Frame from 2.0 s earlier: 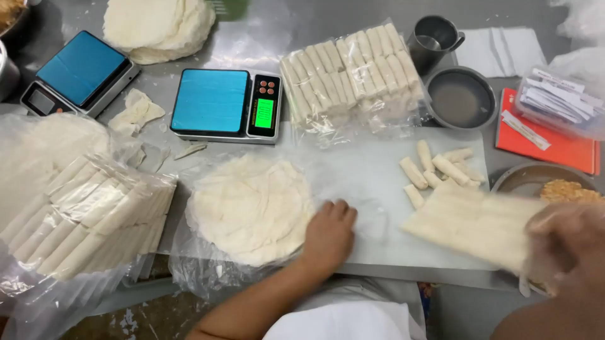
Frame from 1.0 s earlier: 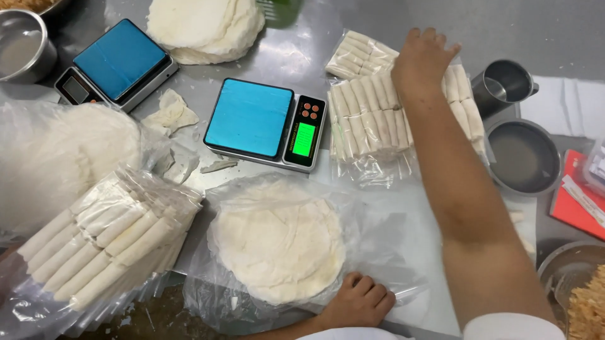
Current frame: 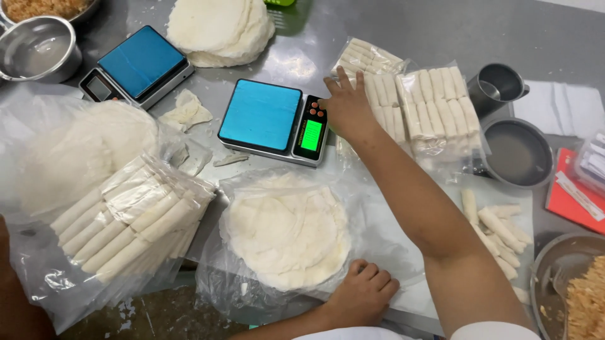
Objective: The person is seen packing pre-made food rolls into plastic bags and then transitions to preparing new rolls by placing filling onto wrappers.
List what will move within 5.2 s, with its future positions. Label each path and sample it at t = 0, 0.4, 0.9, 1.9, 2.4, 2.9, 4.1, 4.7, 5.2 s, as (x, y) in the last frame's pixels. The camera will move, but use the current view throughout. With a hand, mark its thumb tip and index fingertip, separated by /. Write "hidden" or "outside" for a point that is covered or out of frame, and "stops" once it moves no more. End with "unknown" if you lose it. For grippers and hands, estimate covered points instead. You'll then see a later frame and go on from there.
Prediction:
clear bag of short spring rolls: (375, 106) (375, 106) (366, 113) (253, 111) (256, 115) (256, 115) (402, 298) (397, 314) (347, 294)
short spring roll: hidden hidden hidden hidden hidden hidden outside outside (513, 338)
left hand: (381, 289)/(388, 287) (383, 292)/(389, 288) (382, 294)/(389, 287) (382, 302)/(387, 289) (386, 299)/(397, 283) (395, 301)/(408, 283) (340, 259)/(407, 277) (352, 273)/(408, 281) (367, 265)/(408, 293)
right hand: (334, 109)/(317, 108) (336, 122)/(327, 119) (406, 134)/(382, 127) (295, 99)/(278, 101) (324, 121)/(302, 84) (303, 121)/(283, 102) (463, 315)/(456, 307) (444, 321)/(457, 310) (469, 303)/(479, 298)

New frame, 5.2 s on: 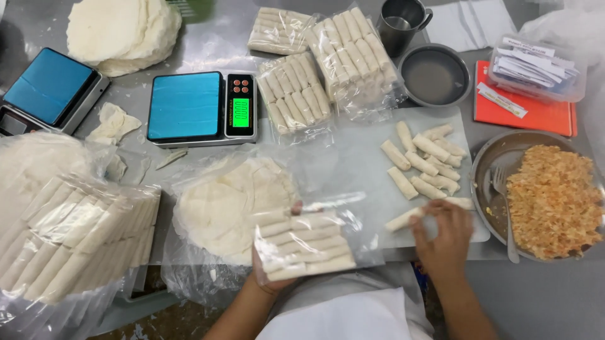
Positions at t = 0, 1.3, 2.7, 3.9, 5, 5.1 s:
clear bag of short spring rolls: (302, 245) (315, 242) (308, 235) (278, 228) (304, 233) (301, 234)
short spring roll: (428, 188) (374, 219) (389, 197) (404, 199) stops
short spring roll: (451, 147) (451, 147) (451, 147) (458, 131) (460, 115) (460, 115)
short spring roll: (438, 132) (438, 132) (438, 132) (438, 132) (366, 195) (398, 163)
left hand: (313, 212)/(355, 226) (307, 207)/(331, 198) (300, 194)/(322, 184) (256, 202)/(276, 182) (301, 194)/(323, 184) (297, 192)/(319, 183)
right hand: (413, 219)/(424, 213) (391, 218)/(383, 208) (414, 196)/(402, 190) (453, 135)/(464, 125) (383, 200)/(381, 193) (413, 174)/(419, 161)

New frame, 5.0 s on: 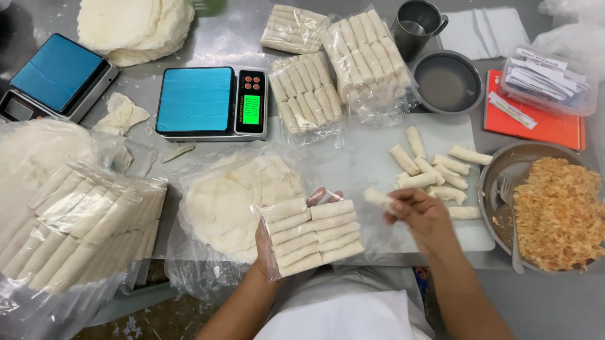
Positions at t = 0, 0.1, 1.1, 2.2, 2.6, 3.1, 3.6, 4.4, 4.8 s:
clear bag of short spring rolls: (312, 234) (307, 235) (303, 227) (299, 226) (298, 226) (300, 227) (315, 234) (330, 249) (338, 246)
short spring roll: (381, 199) (414, 168) (437, 121) stops
short spring roll: (404, 160) (404, 160) (404, 160) (404, 160) (404, 160) (404, 160) (369, 200) (364, 220) (368, 213)
left hand: (311, 195)/(334, 186) (306, 192)/(329, 184) (287, 200)/(308, 183) (277, 197)/(301, 177) (279, 198)/(303, 180) (280, 197)/(304, 181) (297, 193)/(324, 177) (289, 207)/(340, 194) (292, 207)/(352, 200)
right hand: (393, 205)/(390, 197) (423, 180)/(430, 167) (461, 159)/(450, 152) (439, 172)/(437, 161) (442, 177)/(454, 166) (409, 162)/(415, 151) (373, 216)/(376, 196) (388, 233)/(388, 216) (427, 238)/(408, 196)

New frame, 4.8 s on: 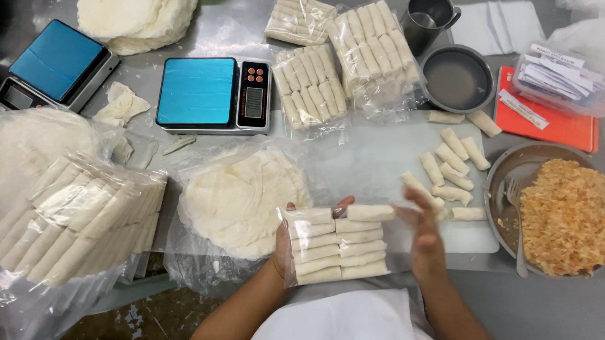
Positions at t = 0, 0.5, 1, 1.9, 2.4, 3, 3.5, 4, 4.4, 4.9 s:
clear bag of short spring rolls: (337, 246) (348, 254) (348, 250) (345, 217) (201, 97) (189, 92) (187, 92) (187, 94) (352, 226) (338, 201)
short spring roll: (370, 212) (374, 223) (369, 224) (381, 204) (219, 78) hidden hidden hidden hidden hidden
left hand: (291, 204)/(353, 199) (294, 209)/(363, 215) (294, 211)/(360, 216) (320, 222)/(341, 207) (202, 105)/(189, 94) (202, 106)/(164, 86) (225, 140)/(223, 94) (209, 94)/(215, 97) (327, 167)/(328, 174) (385, 291)/(375, 293)
right hand: (429, 240)/(411, 196) (416, 229)/(403, 223) (417, 269)/(394, 224) (425, 243)/(412, 222) (422, 230)/(412, 222) (394, 235)/(390, 231) (393, 236)/(391, 236) (391, 235)/(390, 235) (398, 267)/(383, 265) (380, 219)/(374, 231)

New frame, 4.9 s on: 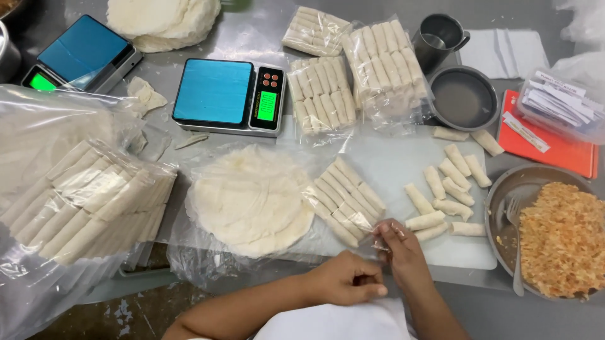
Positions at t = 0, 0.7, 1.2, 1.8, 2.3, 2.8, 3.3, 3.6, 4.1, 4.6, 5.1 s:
clear bag of short spring rolls: (344, 201) (354, 244) (357, 246) (328, 236) (308, 221) (333, 226) (339, 241) (343, 241) (340, 238) (341, 244) (225, 118)
short spring roll: hidden (376, 216) (381, 223) (346, 207) (320, 186) (350, 198) (360, 214) (366, 215) (361, 211) (367, 214) (293, 144)
short spring roll: hidden (375, 225) (380, 235) (405, 217) (398, 205) stops
short spring roll: (458, 160) (458, 160) (458, 160) (458, 160) (451, 154) (387, 217) (385, 228) (369, 231) (363, 225) (365, 227) hidden
left hand: (385, 292)/(375, 294) (306, 209)/(365, 227) (309, 209)/(372, 232) (279, 206)/(338, 216) (251, 196)/(306, 190) (280, 196)/(349, 202) (288, 207)/(354, 218) (290, 208)/(365, 227) (286, 208)/(366, 225) (289, 196)/(352, 218) (215, 125)/(217, 115)
right hand: (383, 224)/(376, 236) (422, 242)/(404, 234) (392, 251)/(403, 236) (424, 218)/(426, 233) (447, 159)/(456, 149) (392, 224)/(388, 209) (402, 233)/(401, 219) (390, 245)/(396, 235) (403, 248)/(393, 215) (405, 244)/(394, 248) (421, 240)/(409, 229)

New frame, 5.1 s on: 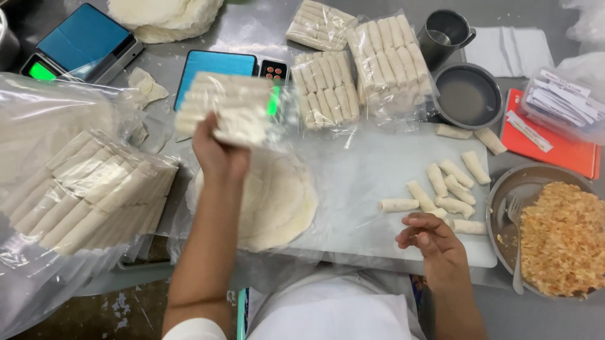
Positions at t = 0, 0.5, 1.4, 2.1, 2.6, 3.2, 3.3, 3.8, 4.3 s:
clear bag of short spring rolls: (227, 109) (204, 85) (203, 84) (247, 165) (346, 190) (362, 227) (361, 229) (363, 239) (333, 226)
short spring roll: (295, 136) (225, 66) (224, 66) hidden hidden (390, 208) (386, 204) (385, 211) (349, 196)
short spring roll: hidden hidden hidden hidden hidden (386, 218) (384, 215) (387, 224) (354, 207)
short spring roll: hidden hidden hidden hidden hidden (381, 231) (382, 228) (386, 238) (438, 222)
left hand: (217, 115)/(219, 106) (199, 110)/(149, 112) (250, 125)/(241, 96) (196, 100)/(208, 108) (370, 242)/(376, 239) (307, 206)/(370, 216) (308, 200)/(363, 211) (314, 208)/(370, 221) (284, 198)/(347, 208)
right hand: (422, 234)/(410, 224) (413, 231)/(404, 230) (397, 237)/(395, 233) (399, 238)/(396, 234) (409, 241)/(391, 239) (427, 258)/(413, 265) (429, 255)/(413, 257) (398, 241)/(406, 239) (461, 223)/(460, 226)

